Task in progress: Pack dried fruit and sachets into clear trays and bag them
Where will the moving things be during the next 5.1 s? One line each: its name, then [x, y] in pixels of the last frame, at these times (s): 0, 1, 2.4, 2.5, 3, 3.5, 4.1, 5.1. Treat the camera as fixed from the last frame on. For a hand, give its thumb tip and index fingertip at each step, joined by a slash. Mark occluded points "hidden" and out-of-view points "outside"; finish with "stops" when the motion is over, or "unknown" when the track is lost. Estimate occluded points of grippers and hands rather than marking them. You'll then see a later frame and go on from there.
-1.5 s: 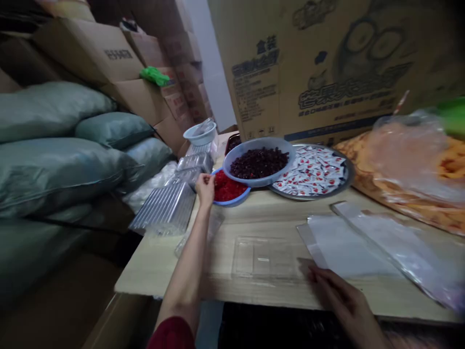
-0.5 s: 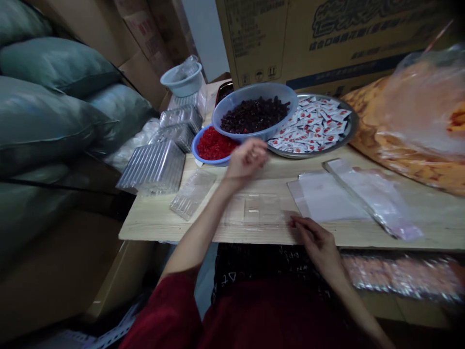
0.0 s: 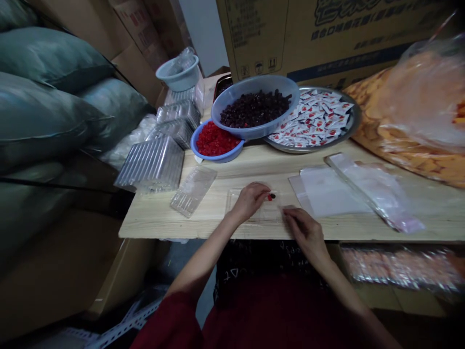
left hand: [270, 195]/[273, 195] [210, 126]/[209, 127] [263, 194]/[267, 191] [240, 167]/[242, 166] [222, 144]/[222, 143] [222, 145]/[222, 141] [238, 158]/[237, 156] [250, 199]/[255, 197]
right hand: [289, 219]/[283, 213] [272, 226]/[270, 209] [278, 219]/[274, 206] [274, 219]/[271, 205] [276, 217]/[273, 205] [277, 217]/[274, 206] [281, 215]/[278, 205] [309, 142]/[307, 136]

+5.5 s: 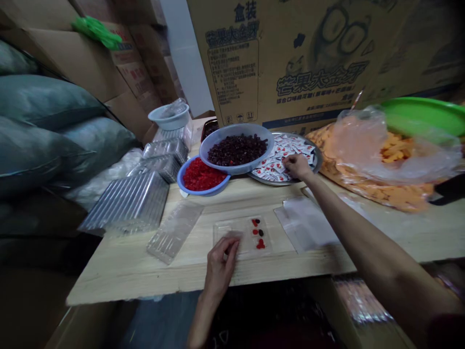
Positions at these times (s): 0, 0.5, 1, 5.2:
white and red sachet: hidden [250, 212] [242, 227] [239, 227]
white and red sachet: hidden hidden [257, 232] [241, 246]
left hand: [237, 245]/[242, 243] [245, 215]/[245, 210] [239, 224]/[239, 220] [221, 247]/[222, 241]
right hand: [282, 164]/[282, 164] [252, 214]/[253, 211] [253, 232]/[254, 226] unknown

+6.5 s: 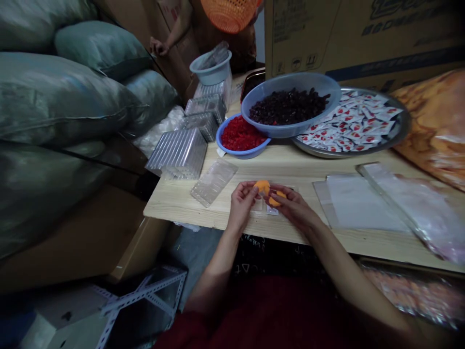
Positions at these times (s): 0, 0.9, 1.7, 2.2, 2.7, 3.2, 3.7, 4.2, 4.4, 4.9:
clear plastic tray lid: [214, 182] [214, 182] [214, 182] [214, 182] [214, 182] [214, 182] [214, 180] [209, 171] [231, 182] [260, 192]
orange fruit piece: [262, 187] [256, 191] [248, 193] [243, 194] [246, 196] [248, 204] stops
orange fruit piece: [276, 199] [280, 194] [276, 189] [249, 190] [246, 188] [250, 196] stops
left hand: [258, 187]/[256, 185] [252, 191]/[252, 193] [271, 194]/[272, 186] [247, 197]/[245, 188] [245, 197]/[247, 196] [277, 200]/[275, 179] [224, 185]/[224, 186] [206, 181]/[210, 184] [222, 195]/[226, 202] [276, 206]/[276, 208]
right hand: [273, 194]/[272, 187] [274, 187]/[272, 184] [284, 176]/[273, 180] [254, 189]/[252, 180] [253, 196]/[248, 197] [290, 170]/[271, 171] [273, 212]/[275, 186] [282, 212]/[281, 195] [273, 206]/[275, 187] [285, 197]/[263, 183]

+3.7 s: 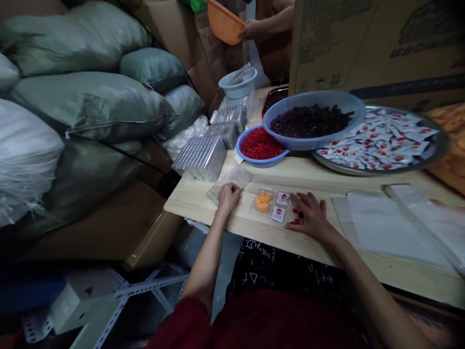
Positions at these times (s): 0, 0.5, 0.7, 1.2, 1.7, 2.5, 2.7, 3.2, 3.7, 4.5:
clear plastic tray lid: [231, 183] [229, 174] [250, 184] [278, 197] [280, 203] [273, 207] [269, 210] stops
left hand: [240, 189]/[239, 191] [225, 183]/[228, 186] [241, 196]/[243, 203] [292, 213]/[292, 216] [293, 215]/[295, 221] [284, 228]/[283, 226] [283, 227]/[283, 230] stops
right hand: [287, 222]/[291, 196] [297, 221]/[297, 205] [289, 213]/[292, 196] [302, 205]/[279, 190] [302, 211]/[281, 196] [298, 219]/[277, 207] [295, 220]/[273, 209] [291, 221]/[269, 208] stops

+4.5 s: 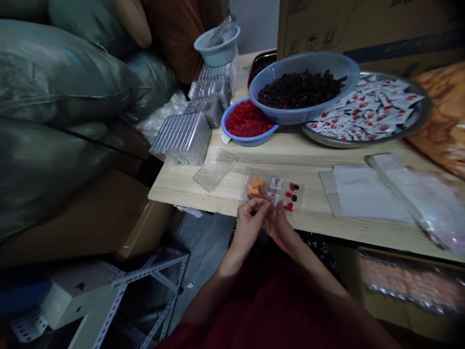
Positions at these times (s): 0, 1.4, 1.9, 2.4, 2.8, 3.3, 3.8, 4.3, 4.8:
clear compartment tray: [274, 191] [274, 191] [274, 191] [274, 191] [274, 190] [275, 187] [289, 193] [293, 203] [291, 198]
clear plastic tray lid: [262, 191] [279, 178] [291, 185] [262, 175] [275, 188] [275, 186] [290, 192] [295, 202] [294, 196]
white and red sachet: [276, 183] [276, 183] [276, 183] [276, 183] [277, 182] [277, 179] [290, 184] [292, 194] [289, 187]
white and red sachet: [274, 198] [274, 198] [274, 198] [274, 198] [272, 198] [275, 194] [290, 201] [300, 212] [300, 208]
orange fruit piece: [254, 190] [254, 190] [254, 190] [254, 190] [256, 192] [257, 191] [273, 197] [273, 212] [272, 210]
orange fruit piece: [257, 183] [257, 183] [257, 183] [257, 183] [258, 182] [258, 182] [272, 188] [271, 200] [268, 196]
small red fruit piece: [291, 186] [291, 186] [291, 186] [292, 186] [292, 185] [292, 182] [305, 186] [307, 191] [305, 181]
small dark fruit piece: [296, 187] [296, 187] [296, 187] [297, 187] [297, 187] [304, 185] [310, 184] [310, 182] [309, 179]
small red fruit piece: [288, 195] [288, 195] [288, 195] [289, 194] [289, 193] [291, 190] [305, 194] [309, 200] [308, 192]
small dark fruit piece: [294, 198] [294, 198] [294, 198] [294, 197] [294, 197] [302, 197] [309, 196] [311, 195] [313, 193]
small red fruit piece: [288, 207] [288, 207] [288, 207] [288, 207] [289, 205] [291, 201] [307, 207] [316, 213] [318, 206]
left hand: [271, 204]/[272, 207] [214, 161]/[216, 162] [221, 172]/[222, 171] [229, 154]/[246, 152] [265, 183]/[259, 169] [252, 176]/[254, 176] [272, 187]/[269, 175] [279, 199]/[271, 194] [280, 199]/[272, 188]
right hand: [281, 198]/[259, 188] [298, 177]/[310, 163] [316, 190]/[326, 174] [295, 203]/[282, 189] [302, 203]/[317, 184] [301, 191]/[301, 180] [317, 197]/[311, 189] [325, 200]/[315, 192] [326, 196]/[322, 185]

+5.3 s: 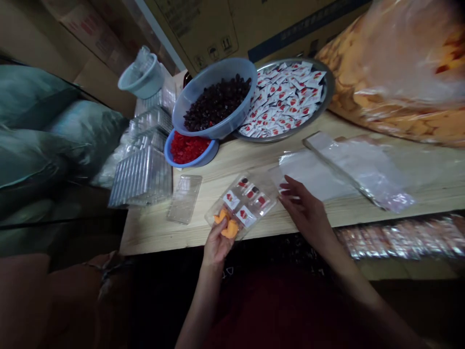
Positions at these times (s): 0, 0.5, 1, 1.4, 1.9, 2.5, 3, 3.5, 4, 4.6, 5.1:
clear compartment tray: [239, 207] [224, 204] [254, 200] [259, 205] [268, 211] [271, 208] [281, 203] [287, 190] [287, 191] [294, 193] hidden
clear plastic tray lid: [239, 207] [224, 204] [254, 199] [259, 205] [268, 211] [271, 208] [280, 202] [286, 189] [286, 190] [293, 192] hidden
clear plastic bag: [311, 174] [312, 174] [307, 175] [309, 175] [308, 176] [307, 179] [290, 195] [290, 188] [290, 187] [301, 181] outside
white and red sachet: [231, 200] [214, 199] [247, 193] [252, 199] [262, 202] [263, 200] [274, 193] [282, 182] [281, 184] [270, 193] hidden
white and red sachet: [246, 216] [232, 210] [263, 206] [267, 213] [277, 221] [280, 215] [289, 206] [296, 199] [297, 201] [306, 201] hidden
orange fruit piece: [230, 230] [221, 228] [248, 221] [251, 228] [258, 233] [262, 230] [270, 220] [273, 203] [284, 196] [313, 180] hidden
orange fruit piece: [221, 216] [210, 216] [237, 210] [241, 215] [249, 216] [251, 215] [262, 207] [271, 194] [270, 193] [285, 171] hidden
small red fruit piece: [241, 184] [222, 181] [257, 179] [262, 186] hidden hidden hidden hidden hidden hidden hidden
small dark fruit piece: [244, 180] [224, 178] [260, 176] hidden hidden hidden hidden hidden hidden hidden hidden
small red fruit piece: [251, 195] [233, 190] [266, 188] hidden hidden hidden hidden hidden hidden hidden hidden
small dark fruit piece: [255, 190] [236, 185] [270, 184] hidden hidden hidden hidden hidden hidden hidden hidden
small red fruit piece: [262, 202] [245, 194] [279, 195] [281, 204] hidden hidden hidden hidden hidden hidden hidden
left hand: [227, 218]/[225, 208] [215, 218]/[212, 206] [246, 211]/[243, 200] [251, 218]/[248, 204] [259, 220]/[258, 205] [261, 217]/[261, 209] [254, 217]/[258, 208] [266, 214]/[260, 210] [261, 212]/[262, 206] [273, 204]/[261, 174] [365, 243]/[372, 223]
right hand: [279, 200]/[280, 181] [292, 194]/[292, 199] [295, 191]/[300, 196] [294, 194]/[296, 196] [292, 195]/[292, 194] [302, 211]/[301, 213] [281, 225]/[276, 226] [272, 228]/[266, 229] [272, 222]/[258, 207] [345, 143]/[317, 149] unknown

